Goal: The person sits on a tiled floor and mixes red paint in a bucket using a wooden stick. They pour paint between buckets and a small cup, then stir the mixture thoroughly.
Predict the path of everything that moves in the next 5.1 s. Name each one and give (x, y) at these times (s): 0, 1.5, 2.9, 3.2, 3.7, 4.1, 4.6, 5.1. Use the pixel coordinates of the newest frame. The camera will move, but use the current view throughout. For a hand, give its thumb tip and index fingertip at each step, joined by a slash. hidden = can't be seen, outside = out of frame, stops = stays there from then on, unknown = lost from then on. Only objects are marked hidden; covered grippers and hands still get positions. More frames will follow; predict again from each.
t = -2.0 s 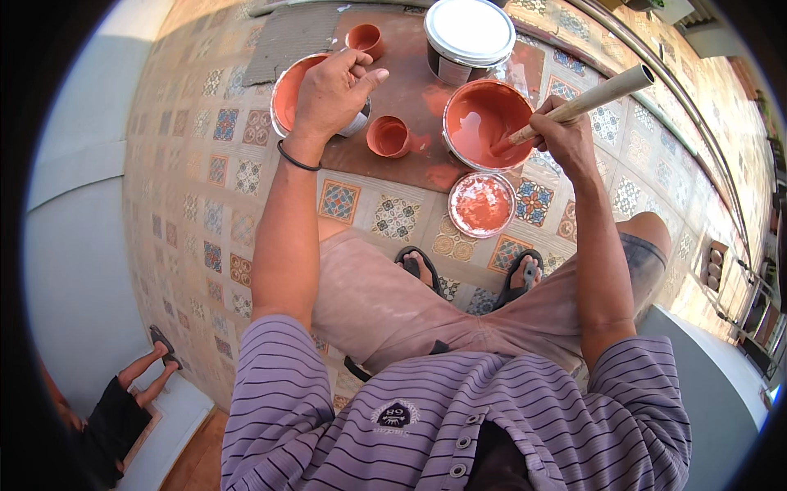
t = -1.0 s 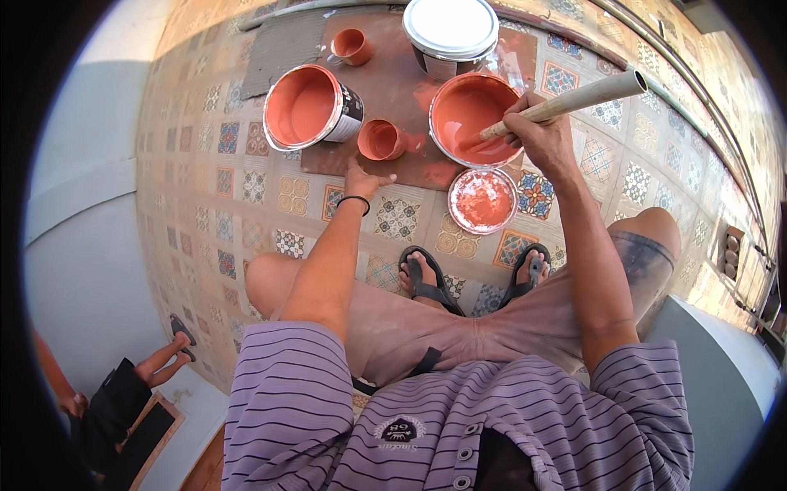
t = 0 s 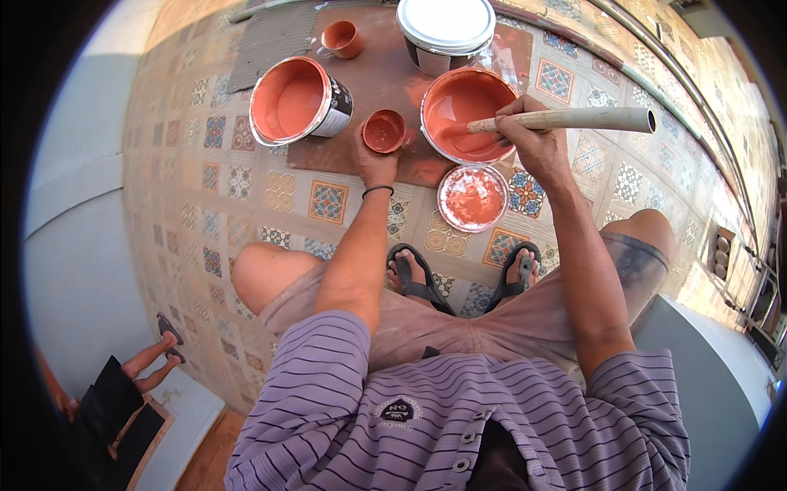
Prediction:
long pale stirring stick: (553, 119) (554, 109) (556, 110) (558, 104) (559, 110) (567, 109) (571, 93) (569, 94)
open paint bucket with black and white label: (299, 101) (299, 101) (299, 101) (299, 101) (300, 102) (303, 95) (322, 71) (373, 61)
left hand: (405, 141)/(369, 121) (430, 162)/(430, 178) (445, 153)/(448, 157) (326, 128)/(329, 136) (252, 116)/(266, 125) (271, 105)/(267, 110) (279, 62)/(270, 64) (343, 25)/(322, 29)
right hand: (499, 117)/(503, 121) (500, 104)/(503, 107) (508, 102)/(509, 106) (512, 110)/(515, 115) (521, 108)/(523, 115) (520, 104)/(523, 110) (520, 96)/(525, 103) (519, 103)/(520, 106)

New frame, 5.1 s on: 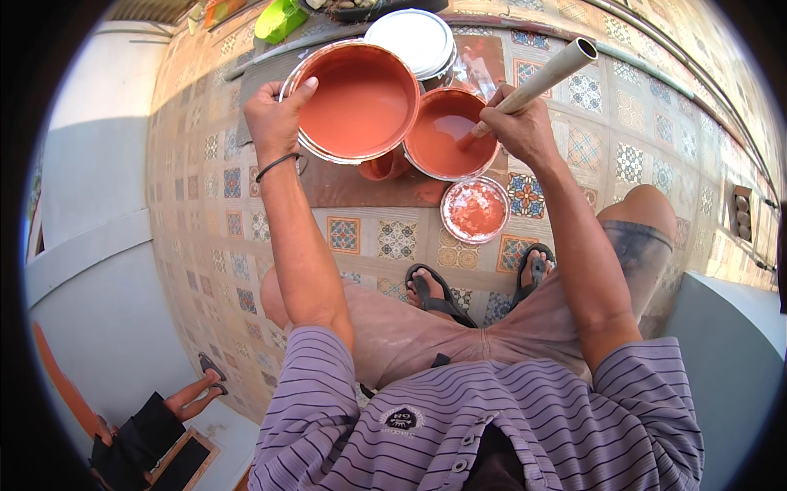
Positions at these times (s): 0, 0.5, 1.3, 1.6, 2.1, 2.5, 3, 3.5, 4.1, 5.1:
long pale stirring stick: (531, 90) (527, 90) (530, 90) (536, 89) (535, 87) (533, 86) (531, 86) (527, 89) (502, 117) (506, 93)
open paint bucket with black and white label: (352, 102) (367, 103) (380, 103) (379, 103) (382, 104) (384, 103) (386, 104) (387, 103) (350, 91) (294, 145)
left hand: (313, 78)/(297, 85) (335, 78)/(315, 89) (351, 76)/(330, 80) (351, 77)/(329, 80) (352, 76)/(332, 80) (355, 77)/(334, 81) (356, 77)/(335, 79) (358, 75)/(338, 76) (309, 81)/(298, 88) (273, 167)/(278, 170)
right hand: (486, 112)/(489, 114) (483, 115)/(487, 120) (485, 117)/(489, 121) (486, 113)/(490, 118) (487, 114)/(490, 116) (486, 112)/(490, 116) (484, 112)/(489, 116) (481, 118)/(488, 121) (453, 122)/(463, 119) (461, 120)/(465, 124)

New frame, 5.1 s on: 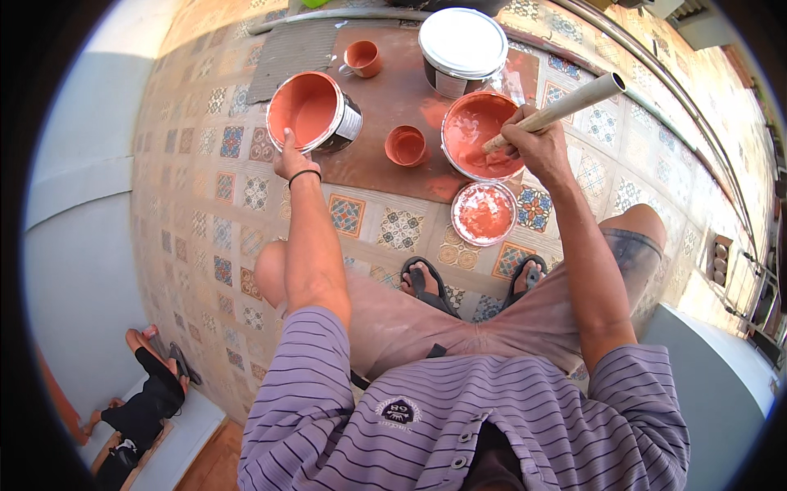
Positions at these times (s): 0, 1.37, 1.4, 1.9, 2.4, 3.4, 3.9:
long pale stirring stick: (553, 113) (514, 87) (513, 86) (556, 109) (566, 117) (575, 120) (574, 125)
left hand: (287, 130)/(290, 135) (590, 279)/(590, 206) (586, 289)/(588, 215) (421, 70)/(394, 88) (407, 59)/(387, 63) (405, 57)/(391, 65) (409, 56)/(398, 63)
right hand: (506, 126)/(509, 131) (491, 113)/(498, 116) (491, 115)/(498, 118) (518, 128)/(525, 130) (515, 122)/(525, 126) (535, 115)/(537, 120) (532, 132)/(536, 137)

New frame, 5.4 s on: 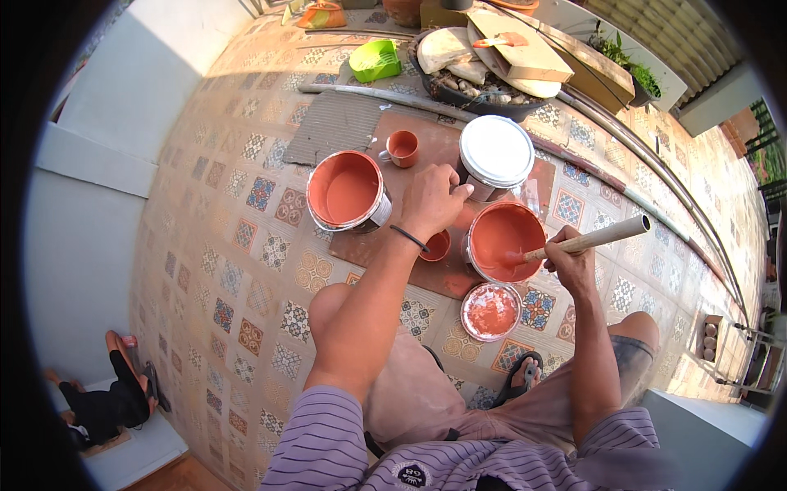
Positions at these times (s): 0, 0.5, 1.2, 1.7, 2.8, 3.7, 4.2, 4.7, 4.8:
long pale stirring stick: (578, 243) (588, 239) (564, 245) (581, 237) (565, 245) (594, 233) (595, 235) (558, 260) (547, 265)
right hand: (548, 242)/(551, 247) (551, 240)/(553, 244) (541, 243)/(543, 246) (547, 240)/(550, 245) (537, 241)/(542, 244) (548, 239)/(550, 244) (550, 236)/(552, 240) (512, 267)/(518, 263) (507, 260)/(512, 255)

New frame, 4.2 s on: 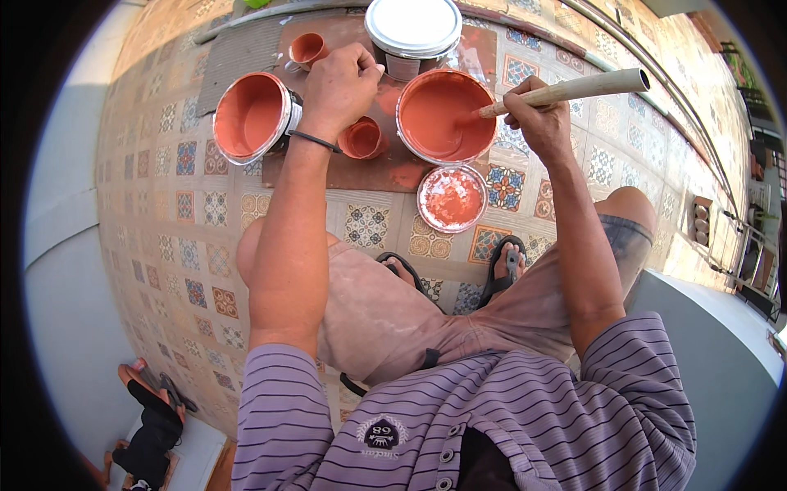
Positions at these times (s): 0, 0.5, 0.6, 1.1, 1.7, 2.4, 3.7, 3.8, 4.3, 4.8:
long pale stirring stick: (556, 93) (513, 126) (501, 134) (531, 74) (536, 97) (544, 85) (522, 63) (510, 73) (500, 84) (436, 90)
left hand: (380, 67)/(367, 71) (381, 61)/(367, 68) (380, 59)/(366, 66) (377, 59)/(362, 52) (390, 63)/(377, 68) (394, 66)/(380, 69) (387, 95)/(374, 101) (387, 125)/(376, 131) (407, 146)/(408, 144) (390, 153)/(390, 143)
right hand: (498, 100)/(503, 105) (456, 143)/(464, 137) (448, 135)/(454, 128) (487, 109)/(495, 107) (478, 113)/(486, 114) (480, 106)/(492, 110) (477, 102)/(486, 99) (469, 106)/(477, 105) (459, 112)/(464, 106) (443, 105)/(438, 95)

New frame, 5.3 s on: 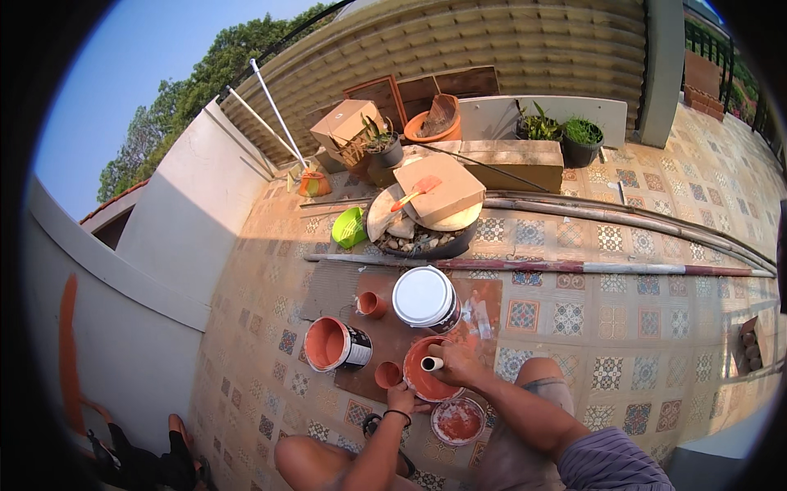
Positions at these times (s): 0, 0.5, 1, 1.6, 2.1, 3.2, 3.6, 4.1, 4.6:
long pale stirring stick: (434, 365) (438, 352) (437, 359) (461, 349) (457, 353) (473, 331) (472, 329) (476, 333) (472, 344)
right hand: (433, 367)/(431, 359) (439, 365)/(435, 355) (440, 369)/(443, 361) (437, 368)/(446, 365) (434, 368)/(440, 366) (448, 359)/(455, 356) (450, 353)/(454, 352) (451, 361)/(458, 358) (444, 369)/(452, 366)

